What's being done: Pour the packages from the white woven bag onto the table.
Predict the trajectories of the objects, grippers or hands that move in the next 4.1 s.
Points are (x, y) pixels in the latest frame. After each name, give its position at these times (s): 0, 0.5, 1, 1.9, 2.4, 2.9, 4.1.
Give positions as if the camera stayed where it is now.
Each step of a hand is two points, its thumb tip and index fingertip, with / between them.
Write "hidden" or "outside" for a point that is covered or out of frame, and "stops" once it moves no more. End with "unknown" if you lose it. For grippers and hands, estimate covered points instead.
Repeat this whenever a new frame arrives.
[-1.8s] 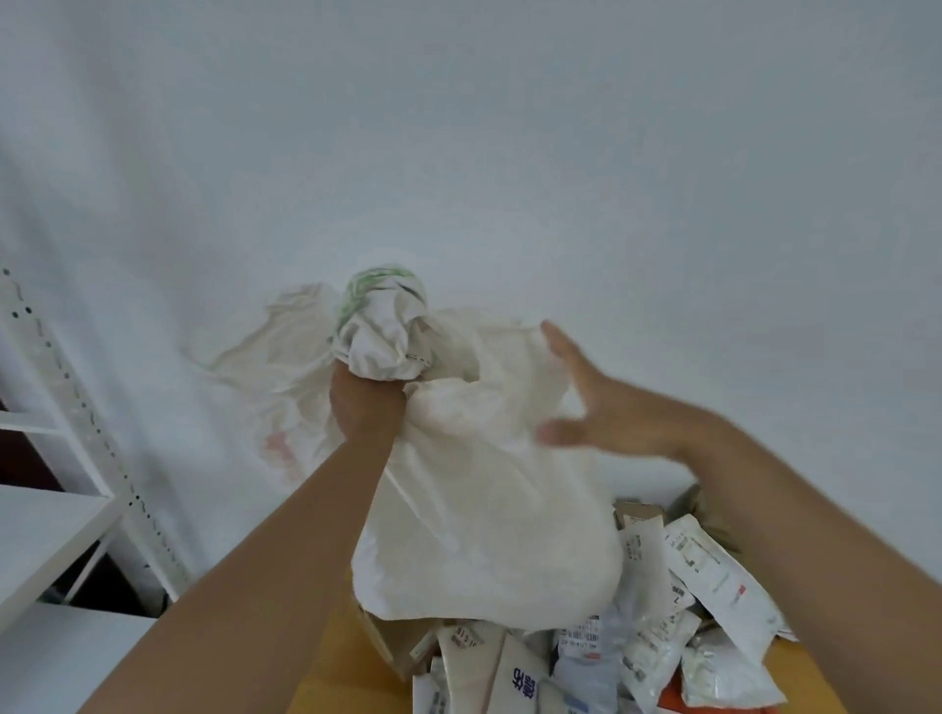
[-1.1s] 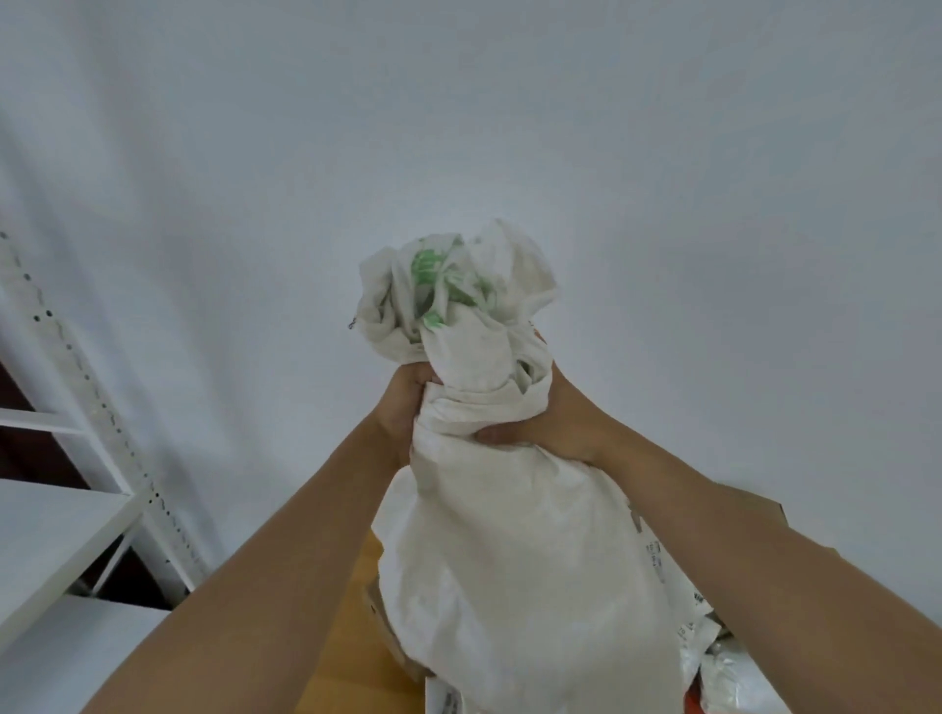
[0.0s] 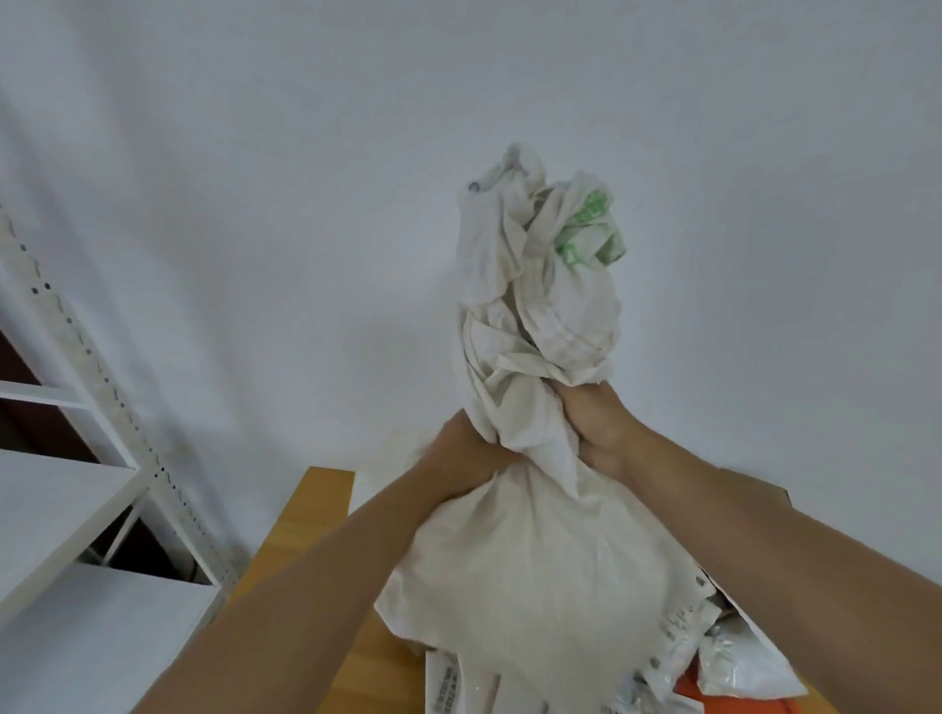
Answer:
white woven bag: (530, 442) (476, 451) (508, 439) (515, 433) (496, 416) (506, 425) (484, 400)
left hand: (531, 440)/(525, 414) (471, 424)/(465, 419) (505, 465)/(517, 381) (519, 493)/(455, 395) (424, 371)/(435, 347) (462, 387)/(473, 386) (437, 407)/(443, 411)
right hand: (527, 369)/(516, 375) (509, 422)/(461, 370) (561, 431)/(545, 407) (545, 396)/(562, 402) (546, 443)/(562, 401) (502, 425)/(521, 393) (505, 471)/(570, 374)

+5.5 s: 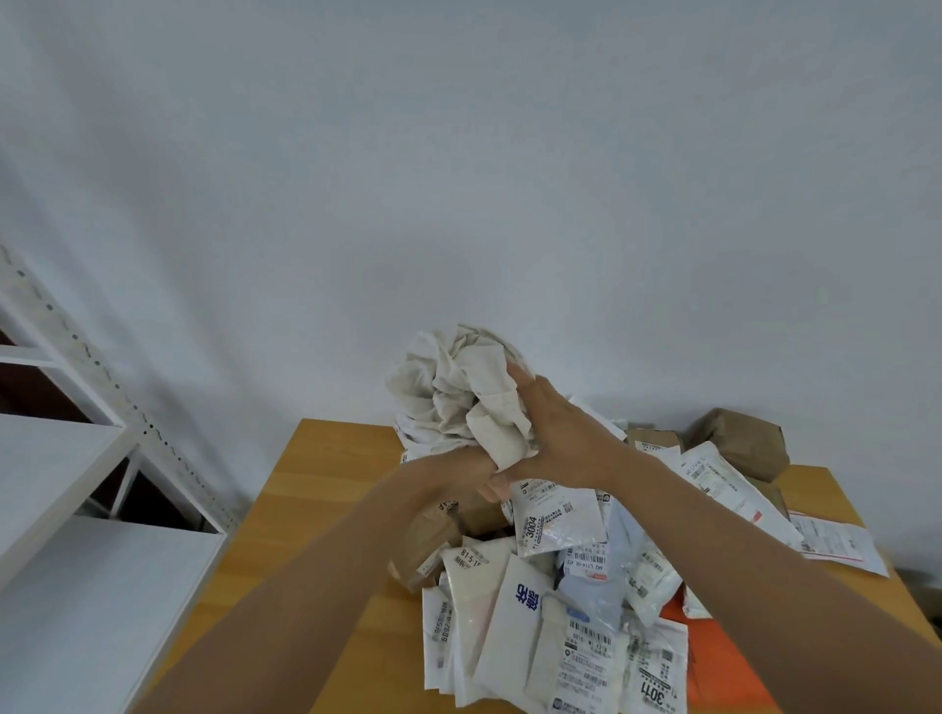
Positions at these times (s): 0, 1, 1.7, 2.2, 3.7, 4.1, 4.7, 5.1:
white woven bag: (464, 395) (521, 441) (606, 462) (766, 498) (805, 515) (800, 496) (817, 480) (817, 479)
white mailer with red-bordered label: (836, 542) (836, 542) (836, 542) hidden (846, 588) (835, 629) (859, 627) (859, 627)
left hand: (509, 476)/(516, 489) (510, 462)/(476, 389) (588, 412)/(577, 409) (787, 438)/(765, 441) (837, 614)/(827, 587) (840, 647)/(834, 638) (856, 534)/(846, 509) (868, 523)/(855, 494)
right hand: (493, 477)/(502, 355) (550, 404)/(546, 399) (639, 418)/(635, 409) (867, 423)/(838, 431) (859, 484)/(857, 493) (828, 478)/(828, 510) (858, 476)/(911, 469) (855, 494)/(883, 474)

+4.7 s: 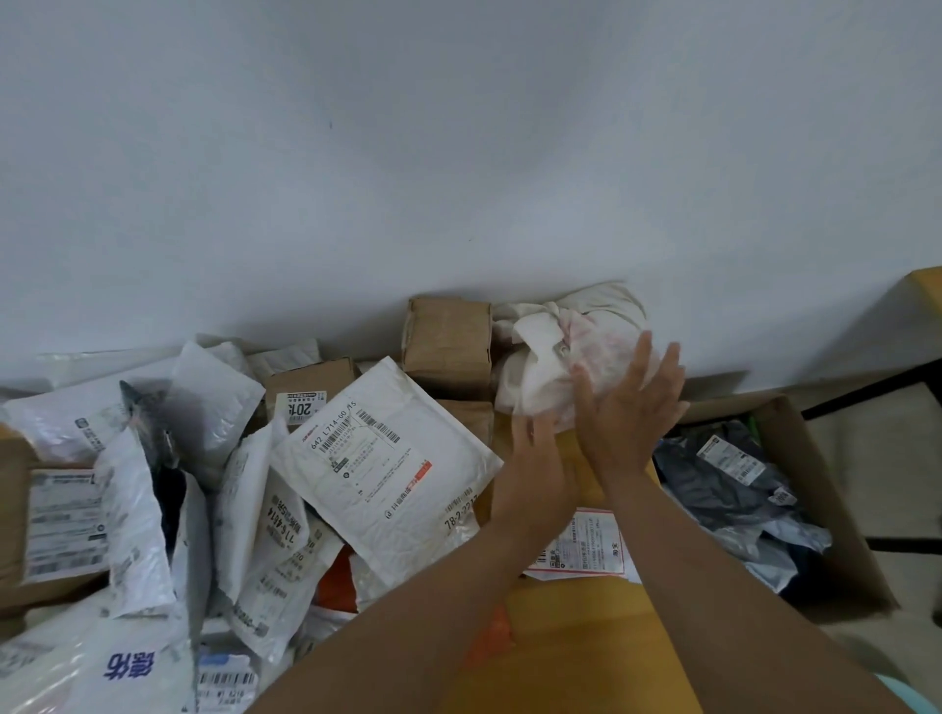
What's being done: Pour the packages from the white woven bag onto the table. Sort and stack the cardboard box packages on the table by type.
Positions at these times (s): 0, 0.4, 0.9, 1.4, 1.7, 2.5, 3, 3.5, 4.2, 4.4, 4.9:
white woven bag: (571, 353) (574, 350) (586, 346) (593, 352) (601, 350) stops
white envelope with red LRN logo: (243, 508) (243, 508) (243, 508) (243, 508) (243, 508) (68, 571) (103, 606) (130, 677) (238, 677) (244, 673) (333, 666)
plain white padded mailer: (135, 523) (135, 523) (135, 523) (135, 523) (135, 523) (135, 523) (135, 523) (120, 632) (102, 697) outside outside
white mailer with blue-edged label: (224, 683) (224, 683) (224, 683) (224, 683) (224, 683) (224, 683) (224, 683) (224, 683) outside outside outside
left hand: (558, 457)/(556, 421) (570, 441)/(568, 397) (554, 434)/(571, 403) (489, 418)/(505, 408) (377, 428)/(392, 411) outside outside outside outside outside outside/(217, 702)
right hand: (576, 368)/(646, 340) (578, 388)/(620, 348) (586, 388)/(630, 347) (544, 405)/(561, 380) (400, 441)/(430, 408) outside/(84, 472) outside/(58, 585) outside/(105, 701) outside outside outside/(367, 684)

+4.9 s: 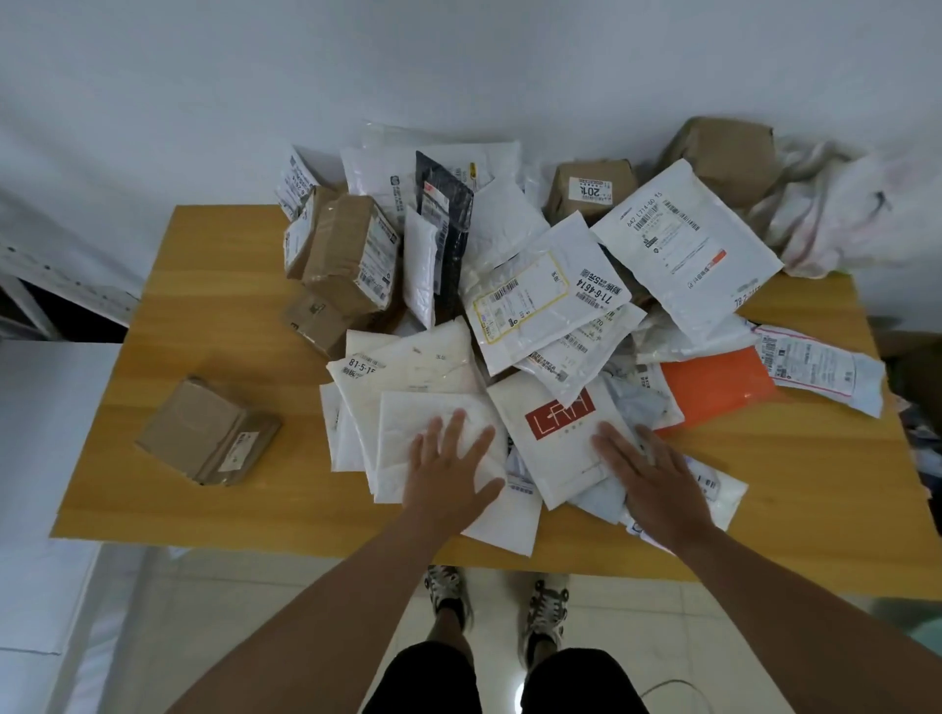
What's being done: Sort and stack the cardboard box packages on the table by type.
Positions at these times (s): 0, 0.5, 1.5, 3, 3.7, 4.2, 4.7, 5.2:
white envelope with red LRN logo: (559, 430) (568, 436) (607, 441) (641, 492) stops
plain white padded mailer: (449, 464) (469, 478) (535, 522) stops
white mailer with blue-edged label: (689, 501) (704, 502) (760, 506) stops
white mailer with yellow-bordered label: (542, 294) (542, 294) (542, 294) (614, 392) (627, 399) (641, 400) (672, 416) (671, 412)
large white mailer with red stripe: (686, 246) (686, 246) (686, 246) (686, 246) (686, 246) (728, 322) (721, 341) (779, 372)
orange mailer: (714, 386) (714, 386) (714, 386) (714, 386) (735, 380) (735, 413) (641, 345) (641, 345)
white mailer with red-bordered label: (817, 368) (817, 368) (817, 368) (817, 368) (854, 373) (810, 382) (869, 424) (869, 424)
cream mailer marked 61-5-18: (405, 383) (405, 383) (453, 398) (444, 434) (433, 434) stops
crinkled white labeled mailer: (581, 350) (581, 350) (581, 350) (550, 441) (541, 433) stops
left hand: (499, 475)/(487, 420) (503, 558)/(497, 492) (490, 435)/(449, 387) (550, 435)/(526, 378) (654, 452)/(633, 396) (675, 449)/(640, 386) (681, 442)/(642, 399) (656, 431)/(637, 386)
right hand: (640, 493)/(602, 439) (658, 471)/(697, 461) (591, 420)/(641, 377) (592, 410)/(612, 374) (778, 376)/(800, 381) (786, 380)/(805, 386) (711, 347)/(791, 318) (717, 371)/(755, 336)

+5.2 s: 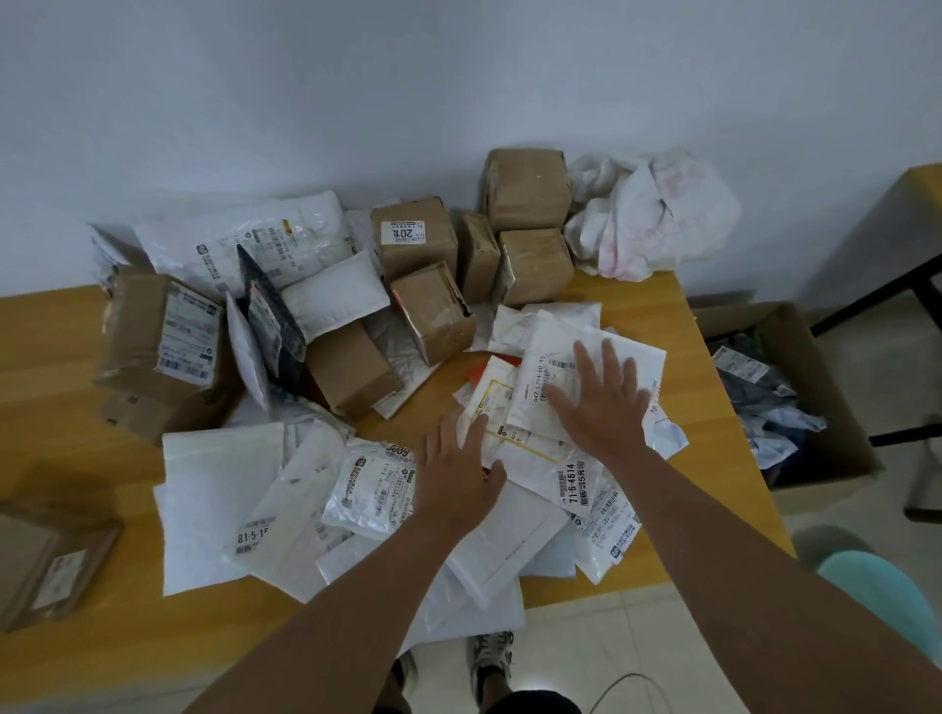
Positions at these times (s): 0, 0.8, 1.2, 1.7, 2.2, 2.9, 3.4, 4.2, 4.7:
large white mailer with red stripe: (589, 383) (571, 398) stops
small brown taped box: (433, 312) (433, 312) (428, 308) (433, 290) (311, 206) outside outside outside outside
box with white and yellow label: (534, 265) (534, 265) (528, 264) (535, 247) (406, 114) outside (0, 433) (0, 411) (9, 419)
left hand: (498, 459)/(479, 416) (354, 396)/(348, 391) (426, 291)/(389, 304) (472, 288)/(406, 255) (354, 208)/(252, 156) outside outside outside outside
right hand: (548, 388)/(579, 346) (467, 288)/(513, 266) (503, 252)/(565, 239) (499, 260)/(567, 219) (361, 156)/(448, 63) outside outside/(62, 427) outside/(9, 388) (76, 337)/(79, 278)

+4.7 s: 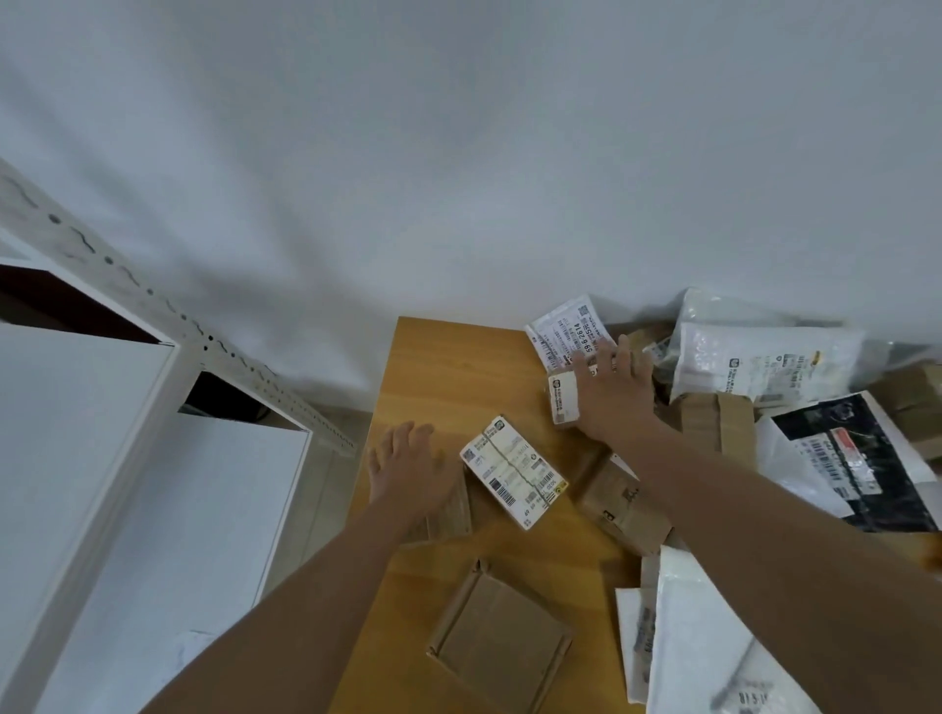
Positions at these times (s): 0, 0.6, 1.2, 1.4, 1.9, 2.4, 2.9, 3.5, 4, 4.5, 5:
small brown taped box: (437, 504) (412, 527) stops
small box with white label: (592, 395) (561, 397) (468, 378) (446, 362) (436, 375) stops
small white labeled packet: (570, 333) (570, 333) (570, 333) (570, 333) (541, 363) (544, 376) (569, 412) (923, 580) outside outside outside
brown box with BAHA label: (629, 501) (629, 501) (629, 501) (629, 501) (629, 501) (629, 501) (629, 501) (629, 501) (629, 501) (644, 471) (605, 435)
left hand: (455, 450)/(429, 422) (439, 429)/(431, 420) (447, 386)/(451, 378) (438, 389)/(433, 371) (444, 386)/(429, 383) (449, 407)/(431, 375) (573, 407)/(562, 391) (933, 592)/(932, 581) (765, 615)/(773, 621) (481, 535)/(458, 493) (498, 472)/(476, 437)
right hand: (570, 407)/(581, 348) (542, 417)/(522, 374) (492, 397)/(485, 374) (463, 386)/(459, 361) (521, 383)/(548, 354) (543, 373)/(551, 362) (583, 392)/(589, 387) outside outside (606, 554)/(602, 540) (566, 482)/(585, 439)

